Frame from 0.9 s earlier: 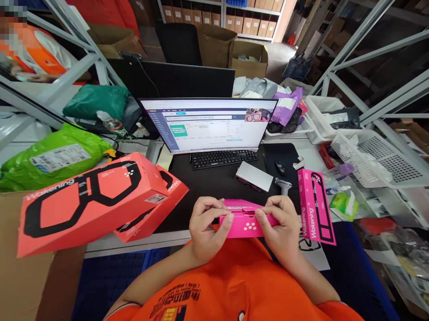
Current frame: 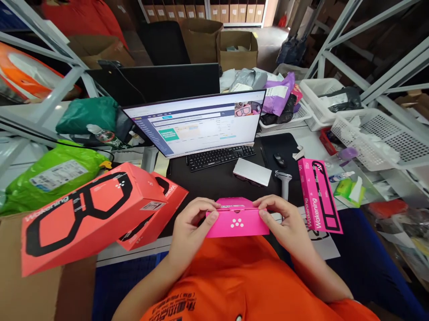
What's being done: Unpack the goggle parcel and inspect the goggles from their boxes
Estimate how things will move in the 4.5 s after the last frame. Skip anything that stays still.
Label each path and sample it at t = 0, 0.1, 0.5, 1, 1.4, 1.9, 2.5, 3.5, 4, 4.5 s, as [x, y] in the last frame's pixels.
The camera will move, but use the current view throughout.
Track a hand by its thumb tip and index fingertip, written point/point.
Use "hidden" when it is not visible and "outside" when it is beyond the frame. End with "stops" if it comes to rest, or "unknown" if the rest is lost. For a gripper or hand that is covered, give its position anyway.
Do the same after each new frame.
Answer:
pink goggle box: [236, 219] [236, 217] [236, 217] [240, 227] [240, 231] [235, 227] [229, 216] [217, 208] [188, 235] [188, 241]
left hand: [215, 212]/[215, 212] [216, 210]/[218, 208] [220, 210]/[226, 207] [237, 248]/[230, 233] [234, 260]/[227, 240] [231, 251]/[227, 227] [232, 228]/[226, 211] [209, 216]/[200, 200] [150, 255]/[167, 246] [143, 281]/[169, 256]
right hand: [261, 210]/[260, 213] [261, 208]/[256, 212] [242, 206]/[236, 204] [235, 222]/[231, 219] [237, 243]/[231, 226] [239, 227]/[225, 220] [233, 225]/[227, 196] [277, 221]/[281, 198] [281, 201]/[293, 191] [277, 188]/[274, 190]

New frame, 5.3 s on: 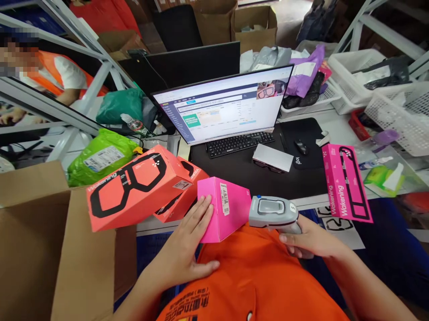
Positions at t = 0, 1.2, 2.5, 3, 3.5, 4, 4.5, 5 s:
pink goggle box: [223, 208] [231, 197] [249, 177] stops
pink goggle box: [347, 182] [342, 177] [287, 201] [238, 207] [231, 202] [238, 203] [233, 202] [222, 194]
grey barcode scanner: [278, 217] [313, 184] [313, 184] [303, 192] [289, 202] [269, 217] [319, 180] [313, 180]
left hand: [217, 258]/[213, 208] [201, 212]/[193, 202] [222, 209]/[208, 182] [199, 221]/[200, 214] [205, 221]/[199, 220] [217, 225]/[205, 219] [202, 224]/[198, 221] [203, 224]/[199, 219]
right hand: [275, 235]/[270, 226] [329, 192]/[357, 186] [328, 224]/[310, 223] unknown

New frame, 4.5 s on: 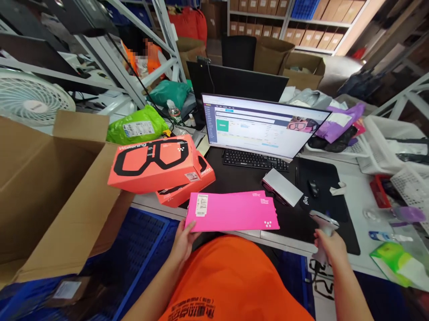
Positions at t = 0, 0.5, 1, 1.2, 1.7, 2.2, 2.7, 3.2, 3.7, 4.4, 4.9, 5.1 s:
pink goggle box: [232, 212] [223, 200] [225, 207] [227, 208] [226, 209] [227, 208] [225, 206] [227, 207] [228, 207] stops
left hand: [196, 220]/[193, 216] [194, 221]/[192, 216] [193, 224]/[189, 218] [194, 225]/[191, 220] [193, 226]/[190, 226] [197, 219]/[195, 217] [197, 215]/[195, 213] [195, 217]/[193, 216] [194, 218]/[191, 217] stops
right hand: [313, 227]/[315, 230] [311, 224]/[315, 224] [280, 211]/[283, 205] [268, 207]/[268, 205] [266, 207]/[265, 210] [284, 208]/[281, 208] [311, 187]/[318, 180] [308, 188]/[309, 182] stops

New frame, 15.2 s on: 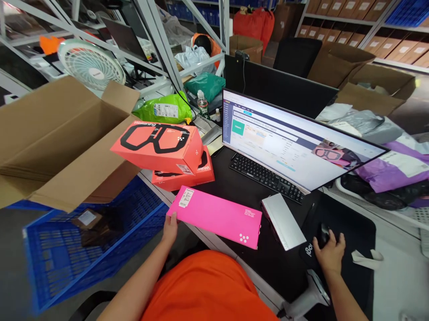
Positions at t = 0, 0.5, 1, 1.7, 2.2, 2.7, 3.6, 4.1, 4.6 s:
pink goggle box: hidden hidden hidden hidden outside [341, 307] stops
pink goggle box: [215, 216] [215, 214] [206, 217] outside outside outside outside stops
small silver goggle box: [283, 221] [283, 221] [283, 221] [283, 221] [283, 221] [283, 221] [217, 218] [216, 220] [235, 224]
left hand: [175, 209]/[176, 206] [183, 201]/[185, 200] [184, 203]/[186, 196] [242, 228]/[256, 209] [230, 249]/[231, 242] [222, 243]/[222, 240] [206, 226]/[206, 199] [217, 235]/[222, 206] [226, 238]/[238, 206]
right hand: [316, 237]/[330, 229] [271, 247]/[268, 244] unknown

